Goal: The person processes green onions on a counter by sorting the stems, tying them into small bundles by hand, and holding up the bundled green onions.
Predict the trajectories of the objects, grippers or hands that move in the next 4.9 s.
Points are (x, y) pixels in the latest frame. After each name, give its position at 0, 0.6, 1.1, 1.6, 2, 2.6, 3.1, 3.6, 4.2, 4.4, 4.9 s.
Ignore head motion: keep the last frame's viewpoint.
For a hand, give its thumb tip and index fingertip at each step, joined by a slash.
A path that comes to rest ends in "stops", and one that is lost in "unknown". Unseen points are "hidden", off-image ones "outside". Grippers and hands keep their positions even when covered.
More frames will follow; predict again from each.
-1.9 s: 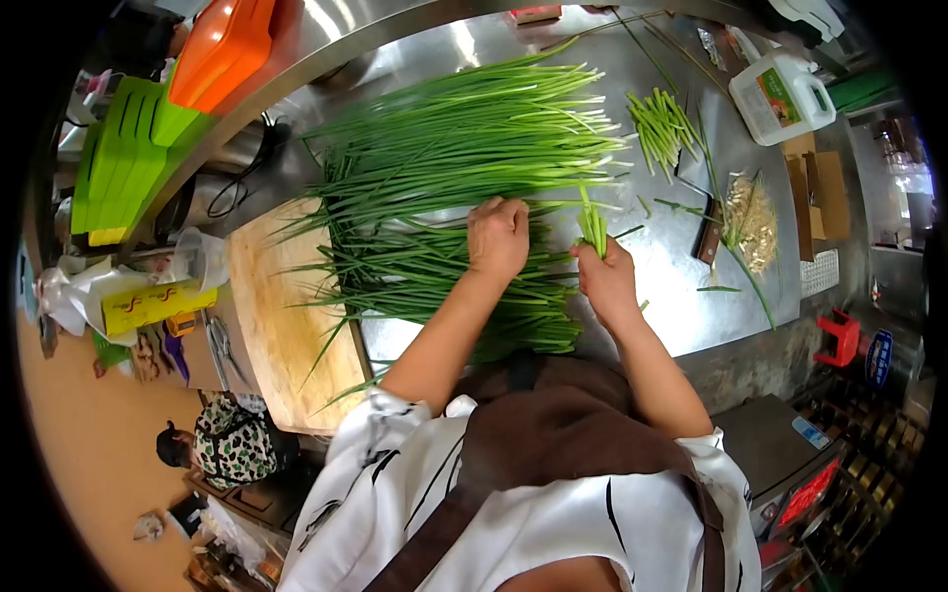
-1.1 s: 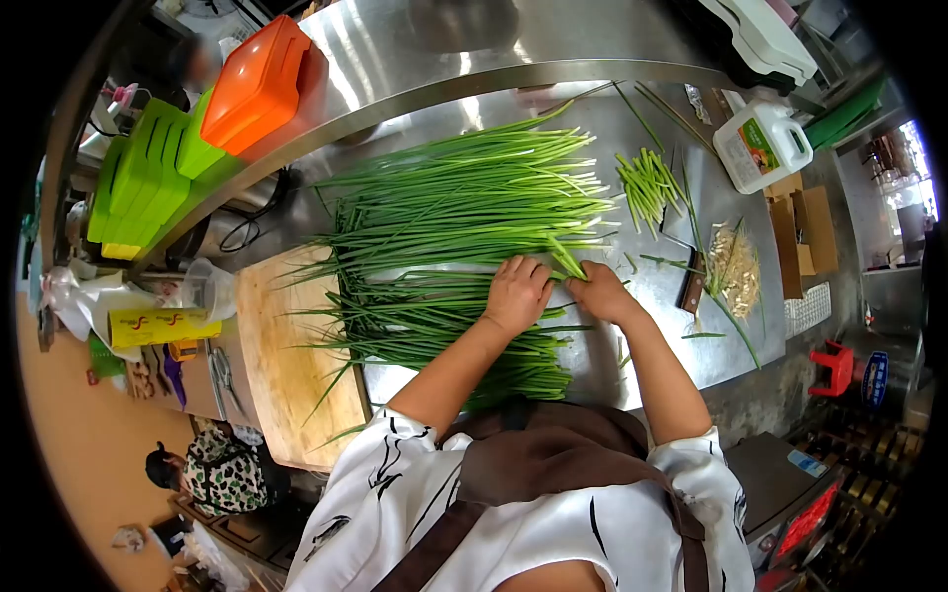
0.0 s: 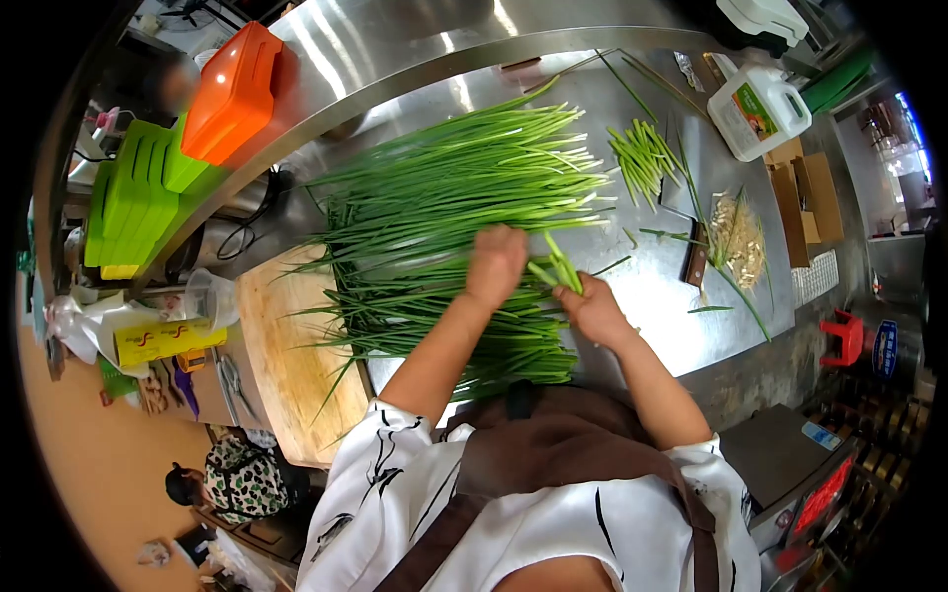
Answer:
bunch of short green onion stems: (563, 271) (555, 219) (556, 235) (542, 243) (626, 239) (578, 235) (560, 259) (576, 233) (531, 222) (540, 219) (547, 244)
left hand: (520, 247)/(522, 241) (518, 244)/(522, 233) (539, 255)/(540, 242) (530, 252)/(522, 250) (510, 233)/(507, 232) (522, 253)/(534, 235) (532, 263)/(533, 248) (534, 265)/(530, 250) (528, 320)/(533, 248) (521, 320)/(527, 244) (539, 274)/(538, 266)
right hand: (558, 290)/(563, 295) (575, 234)/(574, 218) (570, 247)/(574, 233) (560, 254)/(561, 242) (604, 256)/(601, 260) (588, 253)/(592, 246) (567, 280)/(574, 277) (568, 252)/(572, 244) (553, 232)/(548, 220) (561, 234)/(562, 220) (559, 270)/(560, 265)

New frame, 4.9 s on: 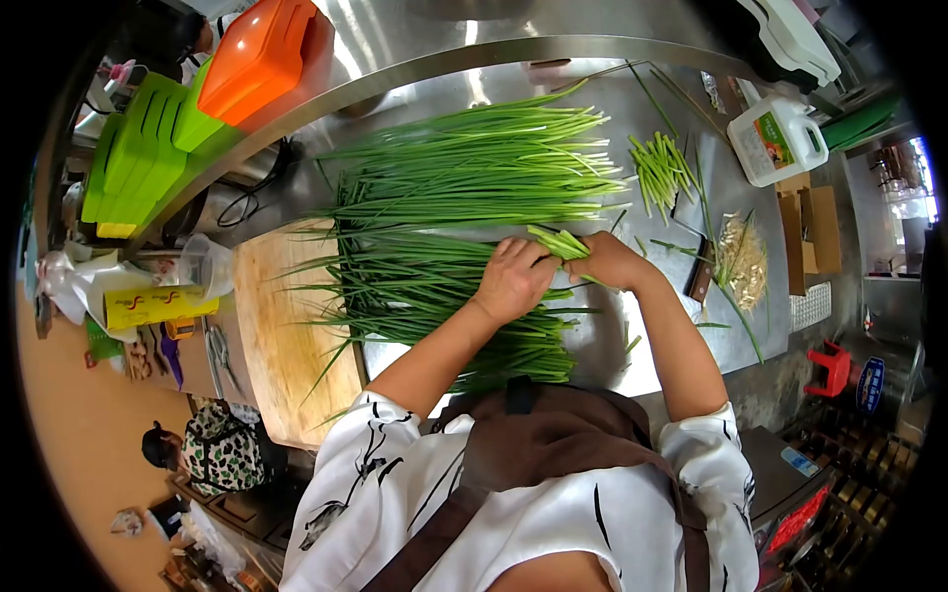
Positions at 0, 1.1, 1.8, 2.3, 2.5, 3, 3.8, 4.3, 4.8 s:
bunch of short green onion stems: (561, 244) (561, 256) (594, 212) (568, 239) (552, 249) (552, 211) (547, 217) (548, 219) (536, 242)
left hand: (552, 272)/(552, 264) (525, 249)/(522, 244) (538, 231)/(546, 215) (554, 256)/(558, 251) (520, 223)/(519, 224) (515, 237)/(518, 227) (520, 223)/(520, 220) (514, 223)/(514, 216) (516, 248)/(516, 240)
right hand: (571, 271)/(571, 266) (547, 275)/(546, 284) (592, 232)/(593, 222) (575, 259)/(578, 252) (550, 270)/(552, 266) (569, 222)/(570, 210) (554, 238)/(557, 239) (559, 228)/(564, 211) (561, 246)/(559, 236)

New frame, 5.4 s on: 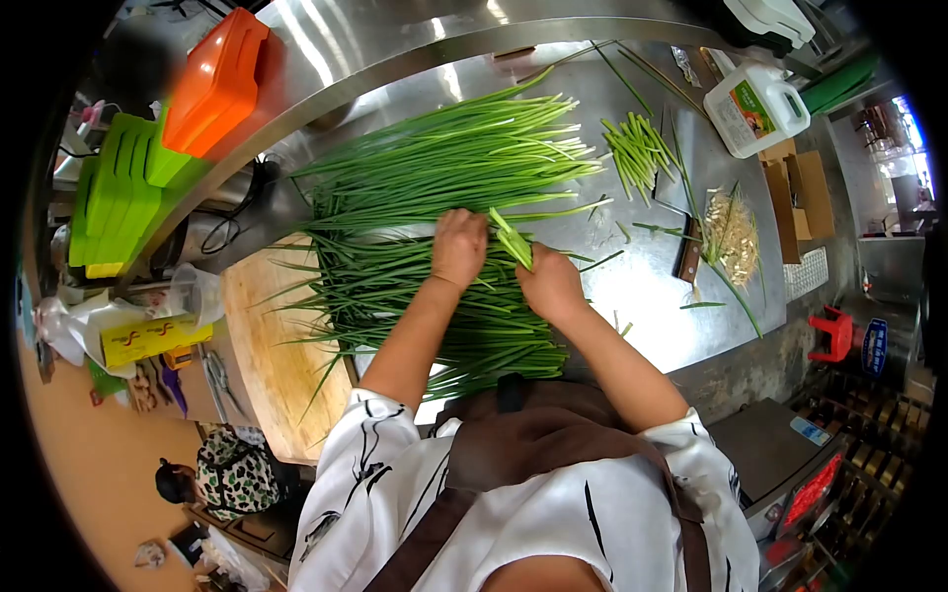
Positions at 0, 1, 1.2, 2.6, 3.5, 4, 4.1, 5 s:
bunch of short green onion stems: (514, 243) (546, 228) (542, 245) hidden hidden hidden hidden hidden
long green onion: hidden hidden hidden (480, 242) (469, 240) (470, 241) (467, 240) (455, 237)
left hand: (482, 229)/(483, 223) (528, 244)/(533, 233) (507, 206)/(509, 202) (530, 254)/(540, 236) (516, 249)/(519, 222) (506, 251)/(510, 239) (505, 252)/(511, 240) (495, 285)/(505, 271)
right hand: (521, 268)/(531, 257) (549, 255)/(552, 244) (537, 271)/(538, 264) (557, 257)/(558, 246) (623, 222)/(643, 200) (629, 235)/(631, 228) (643, 237)/(645, 220) (528, 292)/(532, 288)

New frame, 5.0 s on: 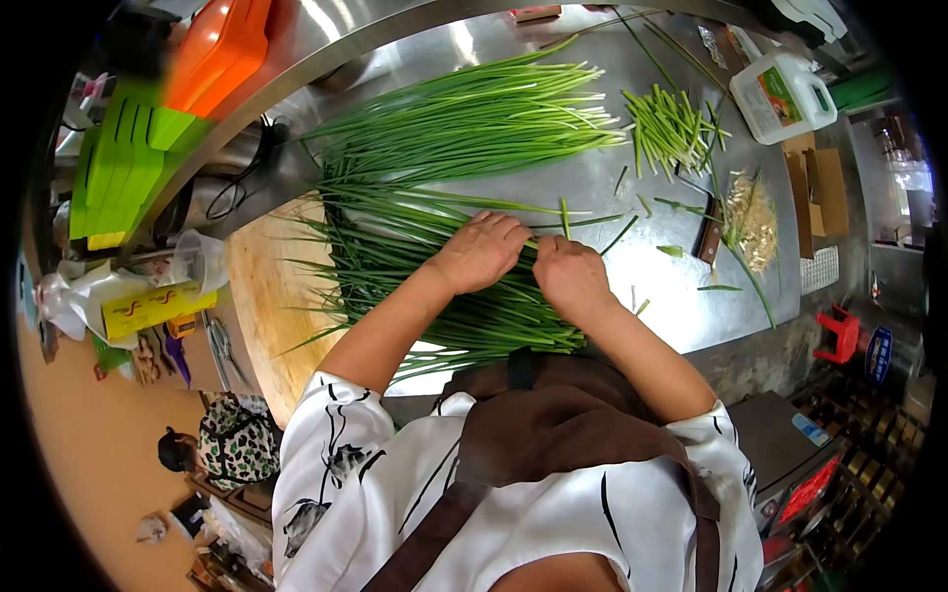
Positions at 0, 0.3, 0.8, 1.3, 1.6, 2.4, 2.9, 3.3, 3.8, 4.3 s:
bunch of short green onion stems: hidden hidden (531, 234) (528, 212) (530, 221) (568, 176) (569, 188) (555, 205) (592, 165) (574, 200)
left hand: (512, 251)/(524, 237) (513, 248)/(522, 232) (496, 208)/(493, 205) (511, 221)/(514, 207) (514, 221)/(518, 213) (546, 185)/(556, 162) (556, 190)/(553, 188) (532, 200)/(529, 194) (560, 171)/(570, 154) (559, 203)/(568, 192)
right hand: (546, 261)/(551, 256) (555, 255)/(559, 250) (535, 241)/(544, 244) (547, 224)/(546, 216) (547, 236)/(543, 230) (584, 183)/(583, 180) (565, 197)/(572, 206) (564, 214)/(569, 206) (601, 172)/(600, 158) (580, 211)/(586, 206)

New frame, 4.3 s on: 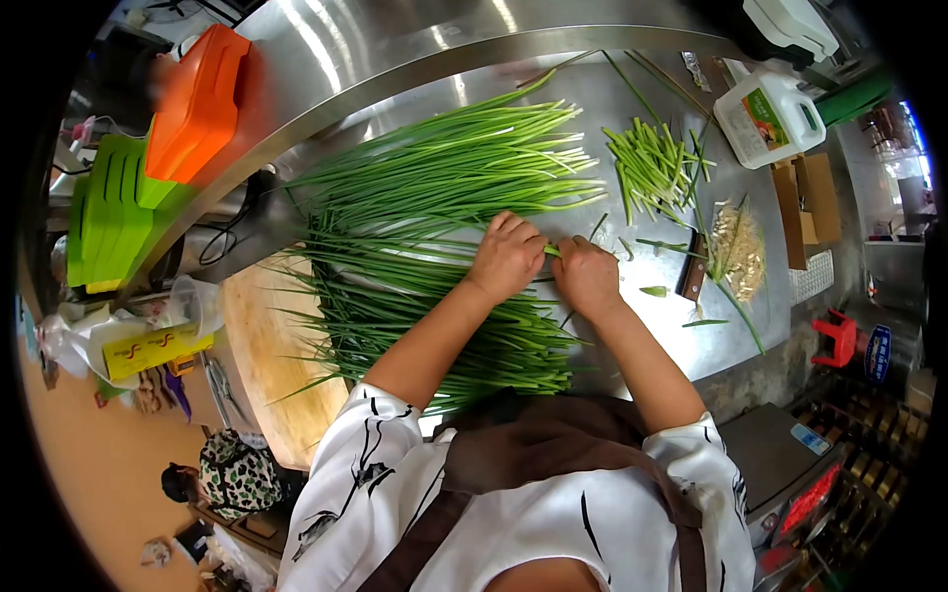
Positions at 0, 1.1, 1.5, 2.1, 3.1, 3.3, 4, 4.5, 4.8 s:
bunch of short green onion stems: (552, 250) (542, 236) (566, 198) (552, 202) (547, 222) (550, 231) (553, 241) (564, 244) (578, 256)
left hand: (538, 254)/(546, 243) (532, 240)/(534, 232) (523, 256)/(525, 239) (527, 208)/(532, 191) (525, 229)/(531, 219) (530, 239)/(536, 224) (519, 246)/(525, 231) (521, 238)/(525, 228) (490, 217)/(494, 212)
right hand: (559, 260)/(565, 255) (555, 255)/(553, 251) (565, 207)/(569, 191) (569, 202)/(564, 199) (562, 227)/(557, 214) (563, 241)/(562, 230) (559, 251)/(564, 240) (547, 247)/(541, 257) (563, 258)/(555, 270)

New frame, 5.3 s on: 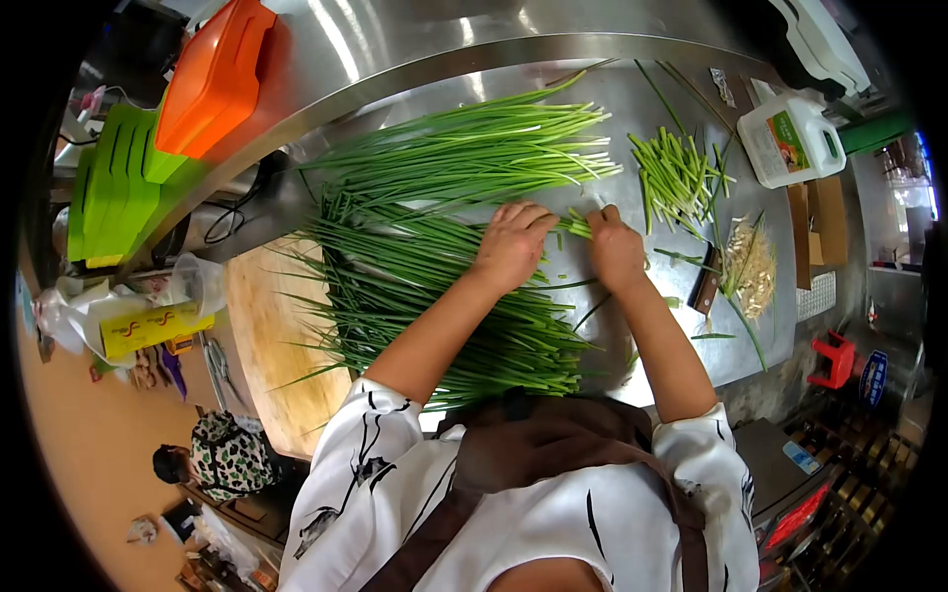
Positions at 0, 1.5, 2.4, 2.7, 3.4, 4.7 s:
bunch of short green onion stems: (578, 225) (553, 172) (579, 177) (575, 191) (588, 194) (544, 194)
left hand: (542, 238)/(553, 217) (516, 194)/(520, 183) (524, 211)/(524, 205) (546, 202)/(549, 188) (547, 217)/(547, 205) (518, 197)/(528, 176)
right hand: (597, 232)/(595, 226) (558, 180)/(562, 170) (583, 182)/(584, 171) (588, 197)/(585, 182) (598, 200)/(597, 184) (556, 202)/(557, 188)

